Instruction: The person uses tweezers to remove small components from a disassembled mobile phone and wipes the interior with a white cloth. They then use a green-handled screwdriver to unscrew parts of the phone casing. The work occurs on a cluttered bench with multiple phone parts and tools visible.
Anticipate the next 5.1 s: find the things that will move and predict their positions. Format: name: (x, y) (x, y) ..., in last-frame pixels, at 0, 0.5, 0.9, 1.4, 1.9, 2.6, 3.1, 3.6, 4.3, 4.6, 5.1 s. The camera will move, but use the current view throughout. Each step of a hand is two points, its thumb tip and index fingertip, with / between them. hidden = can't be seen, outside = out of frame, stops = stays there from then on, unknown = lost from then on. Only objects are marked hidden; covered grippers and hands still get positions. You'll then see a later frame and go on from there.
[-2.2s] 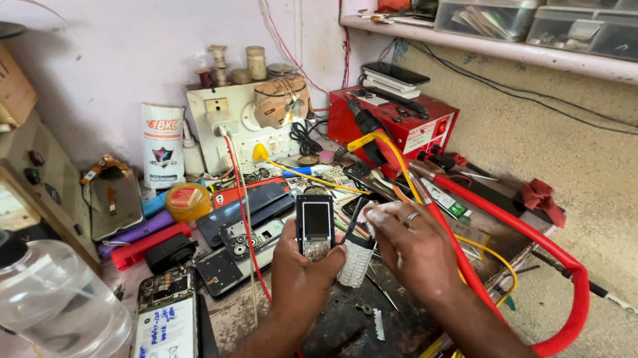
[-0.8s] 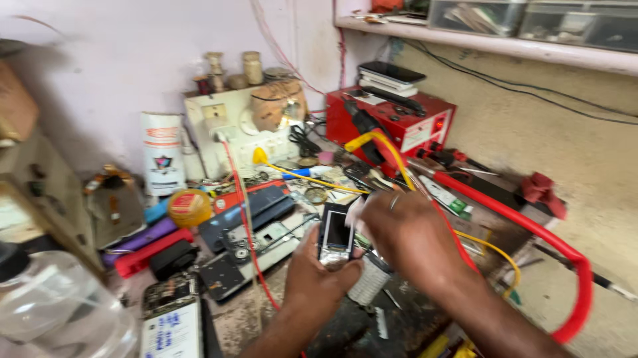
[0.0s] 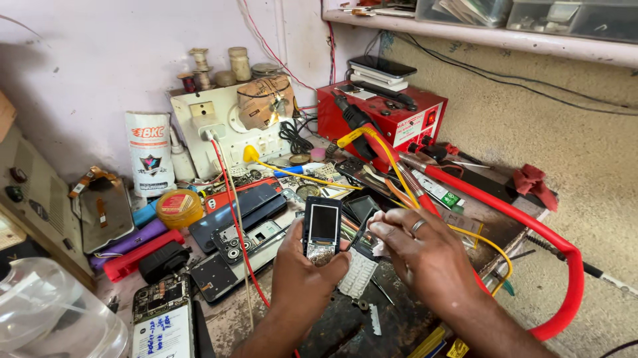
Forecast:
dark blue keypad phone body: (321, 232) (312, 229) (307, 230) (307, 239) (318, 235) (324, 234) (328, 235) (326, 238) (334, 233) (332, 230) (338, 232)
phone front cover with white keypad: (362, 261) (362, 261) (362, 261) (340, 219) (316, 237) (319, 235) (324, 236) hidden hidden hidden hidden
white cloth: (379, 232) (374, 252) (434, 184) (438, 206) stops
left hand: (348, 256)/(334, 231) (339, 250)/(321, 225) (338, 245)/(317, 218) (303, 239)/(309, 225) (306, 237)/(322, 227) (316, 229)/(332, 220) (317, 228)/(340, 221) (327, 231)/(324, 221) (331, 238)/(334, 220) (327, 235)/(326, 218) (326, 245)/(326, 224)
right hand: (392, 251)/(376, 227) (383, 261)/(377, 257) (430, 166)/(433, 156) (360, 234)/(359, 215) (335, 257)/(333, 219) (325, 283)/(334, 228) (323, 286)/(335, 229) (332, 254)/(325, 224) (344, 237)/(339, 213) (344, 235)/(341, 216) (345, 238)/(338, 220)

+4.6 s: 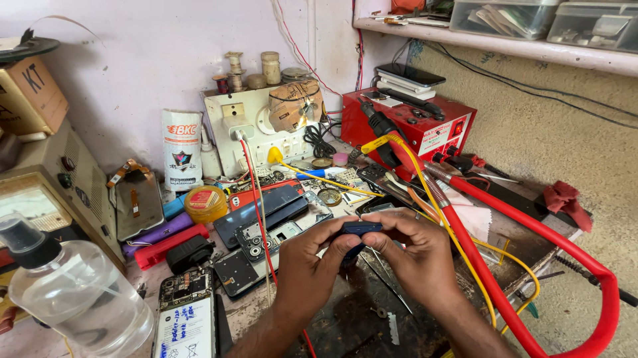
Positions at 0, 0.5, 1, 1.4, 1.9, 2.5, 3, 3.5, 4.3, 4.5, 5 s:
dark blue keypad phone body: (359, 235) (364, 238) (362, 235) (358, 239) (362, 228) (368, 239) (388, 240) (378, 238) (384, 242) (395, 249) (350, 226)
left hand: (355, 240)/(355, 222) (353, 249)/(353, 228) (343, 243)/(344, 226) (353, 251)/(355, 227) (355, 241)/(357, 221) (351, 244)/(362, 216) (360, 253)/(369, 226) (364, 253)/(363, 222) (377, 258)/(377, 234) (371, 257)/(379, 231) (347, 231)/(346, 217)
right hand: (370, 241)/(369, 222) (371, 244)/(364, 226) (384, 234)/(379, 218) (376, 242)/(370, 222) (382, 234)/(373, 213) (376, 247)/(375, 225) (390, 251)/(387, 224) (408, 240)/(402, 223) (404, 244)/(397, 222) (397, 257)/(394, 226) (382, 226)/(381, 201)

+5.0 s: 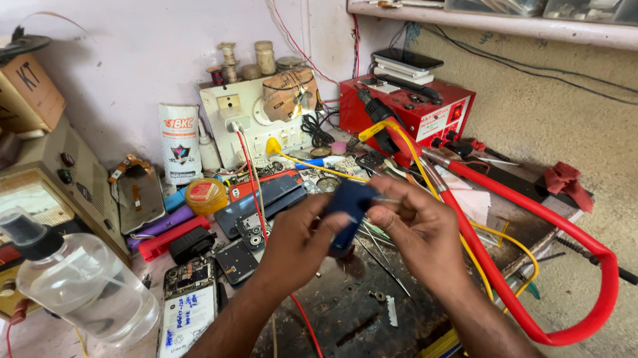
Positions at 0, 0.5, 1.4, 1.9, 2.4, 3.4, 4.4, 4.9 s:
dark blue keypad phone body: (346, 214) (294, 246) (313, 279) (313, 281) (318, 280) (329, 286) (332, 292) (322, 280)
small wire spool: hidden (344, 247) (371, 184) (369, 191) (370, 190) (273, 190) stops
left hand: (344, 219)/(343, 205) (284, 230)/(300, 237) (316, 274)/(308, 268) (314, 275)/(300, 254) (318, 289)/(309, 255) (328, 295)/(320, 261) (340, 318)/(321, 260) (330, 302)/(308, 252)
right hand: (378, 213)/(377, 188) (340, 255)/(343, 238) (363, 200)/(362, 183) (379, 245)/(385, 220) (385, 210)/(384, 187) (323, 186)/(328, 180) (372, 239)/(382, 238) (387, 230)/(392, 220)

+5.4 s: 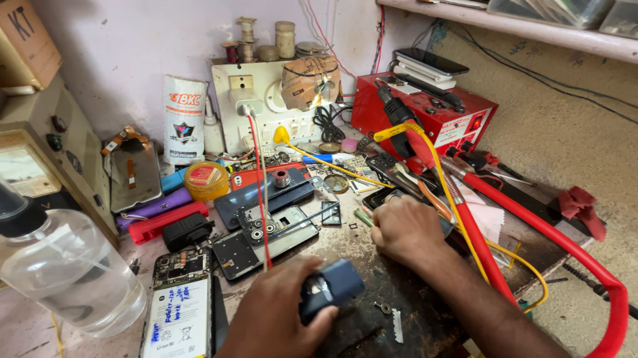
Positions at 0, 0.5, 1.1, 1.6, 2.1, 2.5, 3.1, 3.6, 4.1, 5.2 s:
dark blue keypad phone body: (328, 289) (323, 287) (288, 292) (324, 302) (319, 298) (318, 299) (319, 301) (326, 293) (330, 299) (331, 301)
green-handled screwdriver: (365, 218) (377, 183) (352, 225) (353, 231) (351, 230) (340, 219) (324, 240) (339, 224) (373, 210) (362, 222)
left hand: (335, 311)/(321, 258) (337, 309)/(318, 253) (284, 246)/(285, 248) (325, 284)/(323, 254) (317, 274)/(310, 254) (317, 274)/(316, 253) (315, 271)/(313, 254) (323, 265)/(333, 238) (328, 266)/(336, 246) (328, 268)/(334, 250)
right hand: (373, 229)/(381, 228) (381, 196)/(377, 190) (352, 234)/(361, 235) (357, 238)/(364, 238) (347, 240)/(354, 237) (329, 233)/(327, 240) (319, 251)/(318, 242) (340, 241)/(330, 223) (366, 226)/(413, 185) (355, 240)/(387, 205)

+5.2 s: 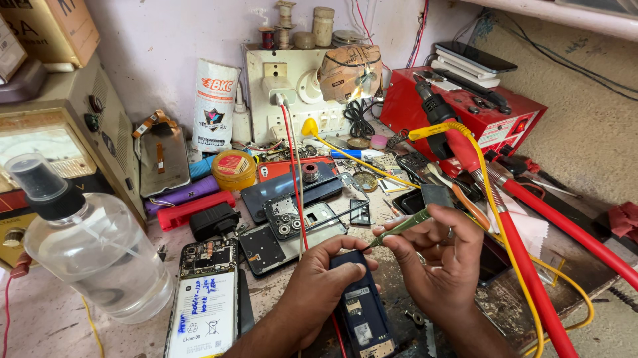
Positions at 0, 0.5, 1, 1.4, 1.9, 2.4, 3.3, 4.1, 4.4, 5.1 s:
dark blue keypad phone body: (362, 303) (363, 304) (363, 305) (362, 304) (362, 306) (362, 309) (360, 305) (324, 289) (322, 291) (346, 301)
green-handled screwdriver: (405, 225) (406, 228) (396, 231) (390, 236) (382, 238) (385, 236) (380, 221) (345, 213) (344, 220) (378, 227)
left hand: (360, 269)/(367, 250) (359, 269)/(365, 253) (359, 271)/(365, 253) (359, 271)/(365, 252) (362, 271)/(366, 257) (365, 273)/(369, 259) (364, 263)/(365, 250) (314, 246)/(302, 236) (312, 247)/(301, 243) (354, 264)/(341, 253)
right hand: (392, 243)/(433, 209) (394, 244)/(438, 213) (389, 247)/(424, 217) (383, 252)/(418, 222) (373, 250)/(406, 214) (375, 252)/(406, 215) (369, 244)/(406, 204) (354, 223)/(339, 210) (346, 228)/(338, 217) (389, 238)/(379, 233)

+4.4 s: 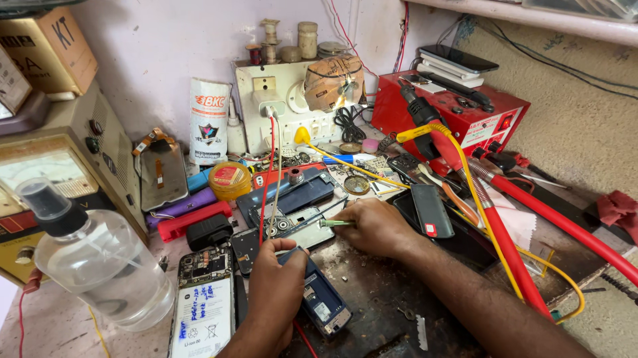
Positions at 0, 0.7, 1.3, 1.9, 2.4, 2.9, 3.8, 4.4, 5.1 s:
dark blue keypad phone body: (316, 292) (339, 300) (355, 307) (359, 308) (362, 311) (361, 307) (356, 319) (361, 311) (358, 312)
green-handled screwdriver: (336, 223) (370, 228) (372, 222) (374, 245) (375, 252) (382, 255) (355, 271) (379, 254) (423, 223)
left hand: (304, 251)/(295, 247) (344, 264)/(333, 255) (356, 281)/(354, 269) (365, 290)/(375, 266) (366, 298)/(362, 253) (367, 287)/(367, 260) (369, 296)/(370, 274) (372, 292)/(374, 260) (367, 293)/(370, 262)
right hand: (338, 231)/(330, 221) (380, 239)/(371, 234) (370, 233)/(376, 230) (369, 262)/(362, 260) (376, 268)/(367, 261) (371, 272)/(366, 265) (363, 276)/(355, 261) (376, 265)/(370, 261) (415, 239)/(460, 195)

